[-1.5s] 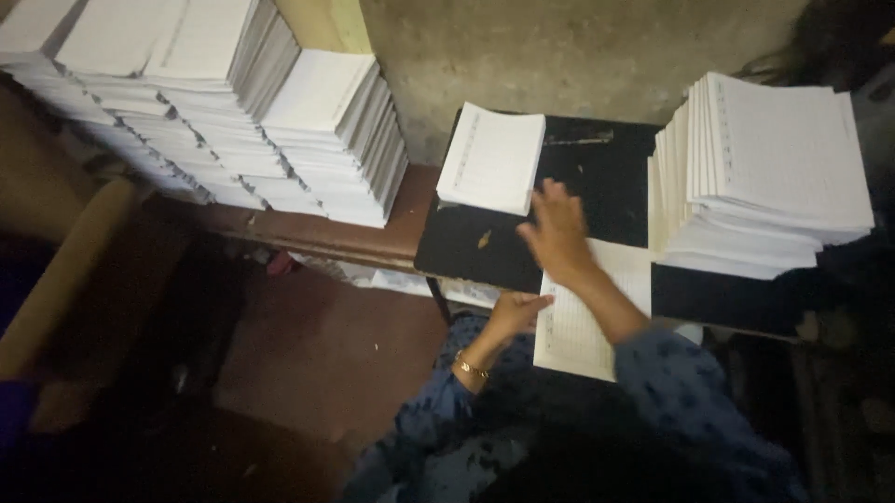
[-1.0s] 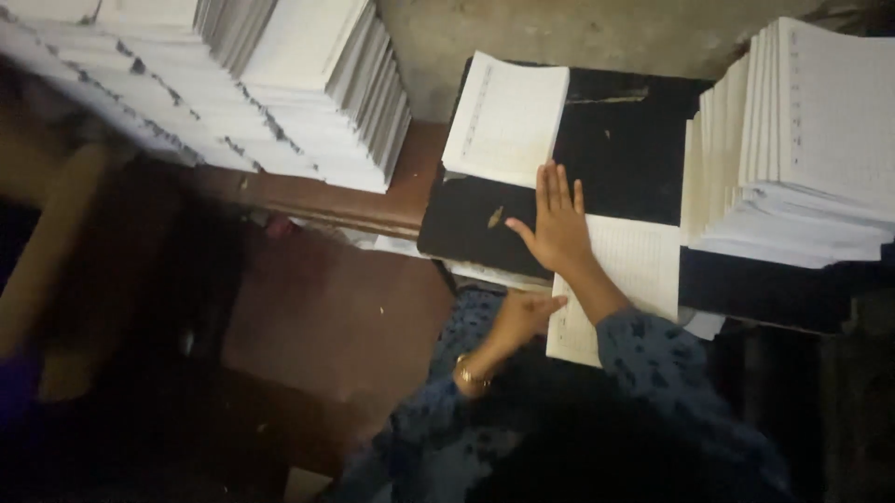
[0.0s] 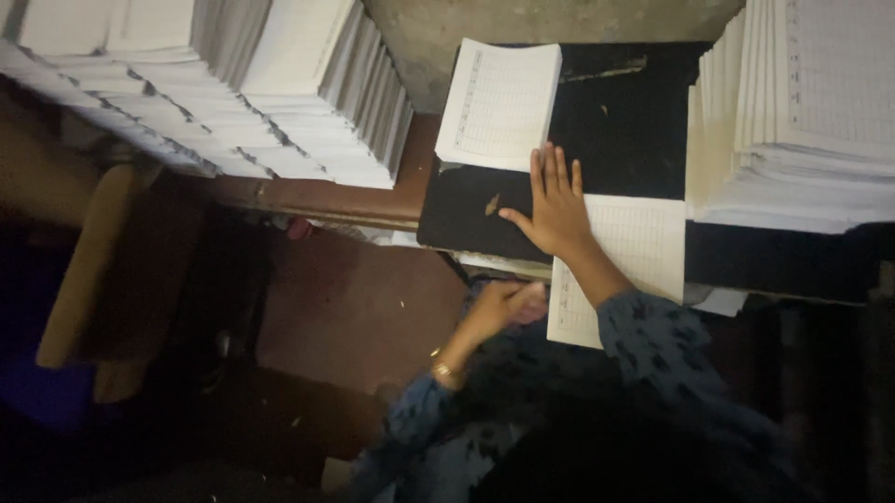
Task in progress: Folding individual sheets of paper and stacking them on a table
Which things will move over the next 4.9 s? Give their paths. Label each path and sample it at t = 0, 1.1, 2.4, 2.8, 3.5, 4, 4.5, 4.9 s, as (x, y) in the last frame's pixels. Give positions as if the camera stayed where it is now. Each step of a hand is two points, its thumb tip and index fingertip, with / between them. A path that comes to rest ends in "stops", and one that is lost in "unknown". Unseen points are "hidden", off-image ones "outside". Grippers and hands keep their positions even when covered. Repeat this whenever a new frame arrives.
folded printed paper sheets: (618, 270) (592, 290) (592, 169) (515, 91) (504, 96) stops
bundle of folded printed sheets: hidden hidden hidden hidden hidden hidden (860, 64) (726, 161)
left hand: (543, 297)/(544, 302) (557, 289)/(556, 279) (522, 204)/(523, 190) (464, 114)/(459, 102) (459, 116)/(451, 95) (459, 115)/(448, 93) (453, 94)/(433, 86) (550, 192)/(589, 183)
right hand: (499, 211)/(534, 152) (665, 260)/(676, 250) (609, 208)/(638, 191) (533, 132)/(557, 106) (523, 131)/(548, 103) (539, 110)/(564, 75) (739, 152)/(795, 114) (672, 237)/(657, 224)

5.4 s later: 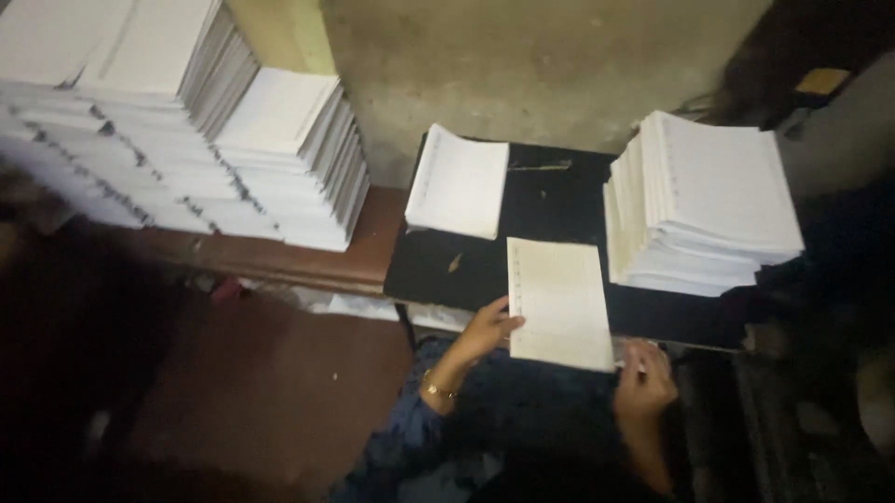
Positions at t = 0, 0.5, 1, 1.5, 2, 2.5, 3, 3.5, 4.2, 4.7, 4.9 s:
bundle of folded printed sheets: (559, 303) (550, 306) (553, 304) (557, 307) (556, 306) (553, 318) (552, 348) (714, 321) (558, 309) stops
folded printed paper sheet: hidden hidden hidden hidden hidden hidden (511, 317) (610, 325) (656, 260) stops
left hand: (522, 319)/(524, 299) (543, 381)/(555, 343) (547, 370)/(551, 344) (542, 341)/(538, 336) (537, 341)/(531, 322) (491, 322)/(500, 317) (420, 304)/(422, 294) (512, 340)/(517, 301) (533, 371)/(541, 339) (526, 342)/(529, 340) (521, 343)/(523, 340)
right hand: (629, 347)/(623, 343) (593, 352)/(593, 339) (595, 350)/(592, 340) (585, 348)/(583, 339) (571, 349)/(578, 339) (560, 359)/(565, 347) (587, 384)/(588, 364) (719, 391)/(724, 350) (577, 338)/(583, 321) (606, 324)/(579, 323) (601, 327)/(577, 326)

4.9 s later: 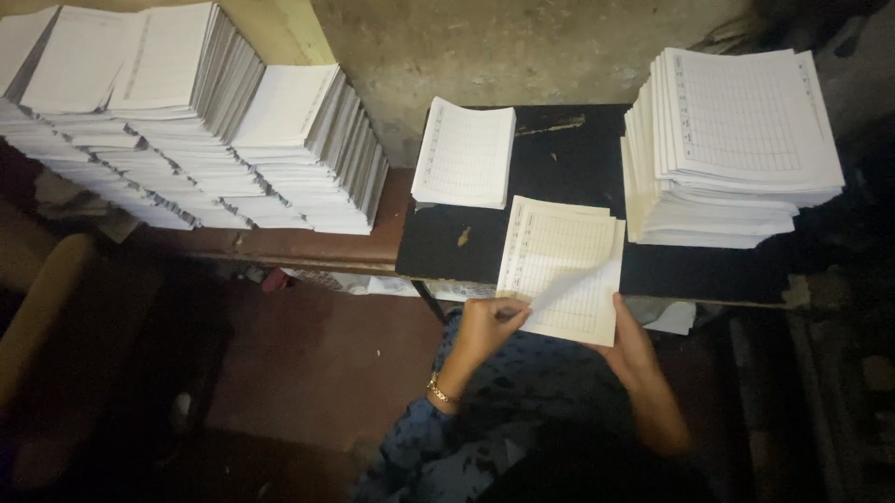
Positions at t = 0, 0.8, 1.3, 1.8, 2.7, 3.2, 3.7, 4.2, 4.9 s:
bundle of folded printed sheets: (564, 277) (560, 280) (551, 272) (558, 285) (590, 300) (815, 344) (561, 273) stops
folded printed paper sheet: hidden hidden hidden (479, 250) (521, 258) (561, 270) (517, 228) stops
left hand: (530, 312)/(531, 309) (519, 303)/(510, 285) (473, 277)/(480, 299) (474, 277)/(471, 273) (455, 303)/(450, 272) (489, 307)/(513, 259) (513, 354)/(493, 266) (546, 339)/(548, 307) (531, 306)/(532, 301)
right hand: (616, 290)/(595, 291) (588, 310)/(593, 292) (592, 315)/(589, 294) (580, 317)/(600, 294) (592, 317)/(596, 299) (824, 356)/(777, 318) (590, 292)/(604, 270) (603, 284)/(607, 272) (606, 281)/(601, 275)

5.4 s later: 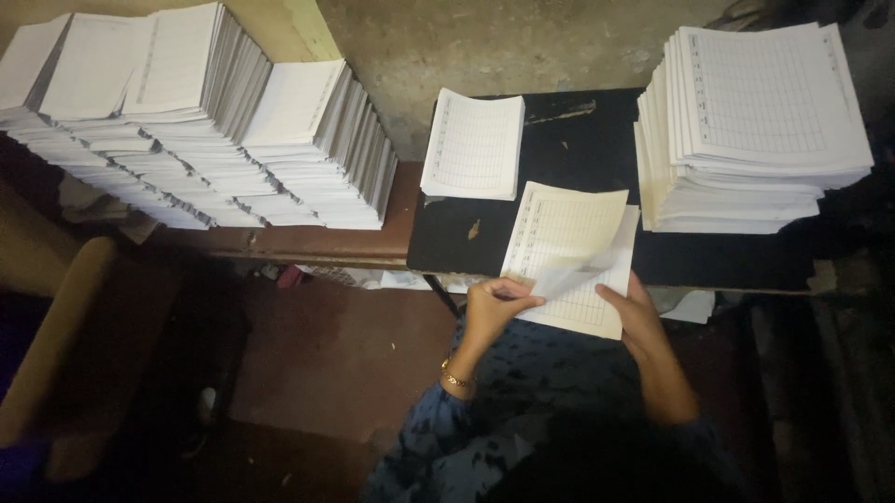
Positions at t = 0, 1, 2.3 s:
bundle of folded printed sheets: (569, 261) (570, 266) (620, 284)
folded printed paper sheet: hidden (512, 230) (475, 203)
left hand: (544, 302)/(530, 291) (496, 274)/(502, 273) (415, 269)/(423, 261)
right hand: (595, 289)/(612, 264) (599, 287)/(613, 262) (627, 321)/(637, 289)

